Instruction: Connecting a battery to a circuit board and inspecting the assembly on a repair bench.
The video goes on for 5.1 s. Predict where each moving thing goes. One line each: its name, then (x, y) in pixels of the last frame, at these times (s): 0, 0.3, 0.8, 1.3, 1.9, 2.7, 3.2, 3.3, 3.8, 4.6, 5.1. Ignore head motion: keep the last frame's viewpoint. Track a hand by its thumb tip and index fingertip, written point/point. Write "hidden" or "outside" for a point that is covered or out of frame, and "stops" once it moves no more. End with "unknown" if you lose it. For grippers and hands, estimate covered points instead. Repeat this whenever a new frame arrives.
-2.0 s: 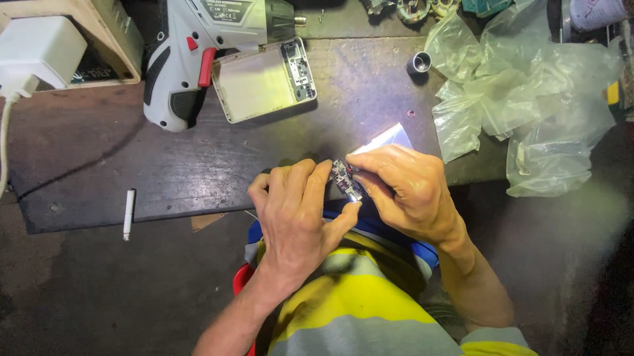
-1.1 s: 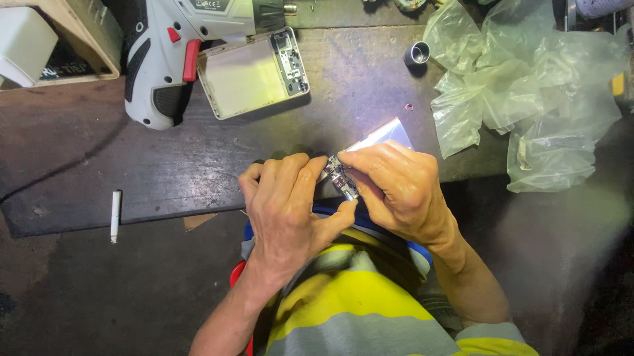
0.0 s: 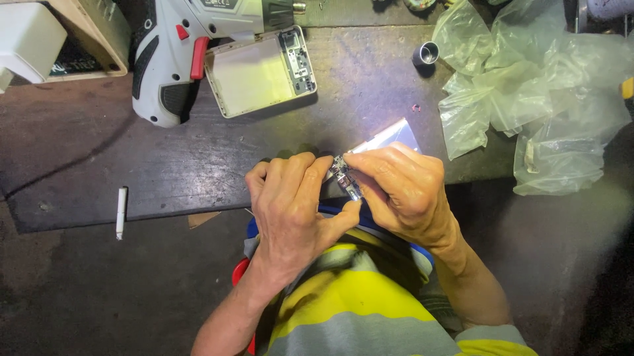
left hand: (349, 190)/(329, 164) (351, 191)/(329, 164) (351, 190)/(330, 163) (353, 190)/(328, 162) (351, 188)/(328, 161) (352, 187)/(329, 163) (347, 203)/(324, 167) stops
right hand: (357, 168)/(349, 160) (358, 169)/(349, 161) (357, 169)/(348, 159) (356, 169)/(345, 158) (354, 168)/(346, 159) (355, 169)/(345, 159) (357, 173)/(344, 163) (357, 175)/(344, 164) (357, 176)/(343, 164) (360, 175)/(345, 164) (356, 175)/(344, 172)

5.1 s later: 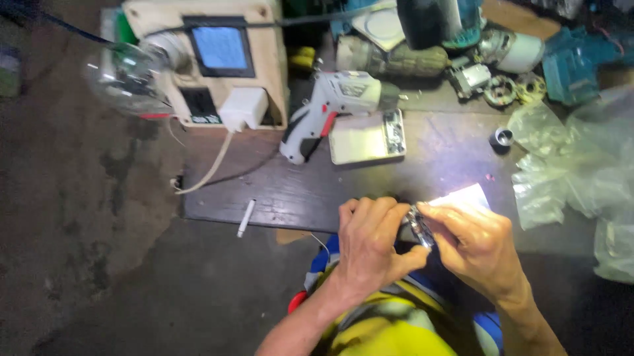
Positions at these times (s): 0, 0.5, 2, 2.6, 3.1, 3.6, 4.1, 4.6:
right hand: (431, 219)/(420, 215) (430, 215)/(419, 212) (428, 213)/(415, 208) (428, 210)/(415, 204) stops

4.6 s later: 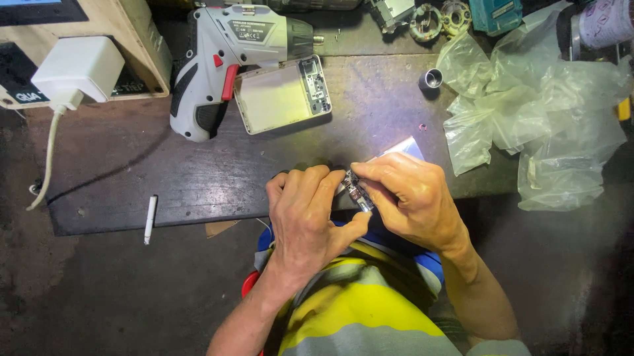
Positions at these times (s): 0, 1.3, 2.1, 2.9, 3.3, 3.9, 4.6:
small circuit board: (358, 191) (355, 194) (356, 197) (361, 194) (367, 179) (373, 172) (373, 171)
flat silver pouch battery: (396, 165) (396, 167) (398, 170) (400, 167) (410, 158) (415, 149) (414, 148)
left hand: (354, 209)/(344, 177) (358, 213)/(342, 179) (355, 215)/(339, 184) (357, 211)/(343, 180) (368, 199)/(352, 163) (376, 192)/(357, 155) (377, 191)/(356, 155)
right hand: (363, 178)/(351, 172) (362, 180)/(349, 173) (368, 185)/(356, 170) (366, 178)/(355, 169) (377, 162)/(365, 153) (380, 152)/(367, 144) (377, 152)/(363, 142)

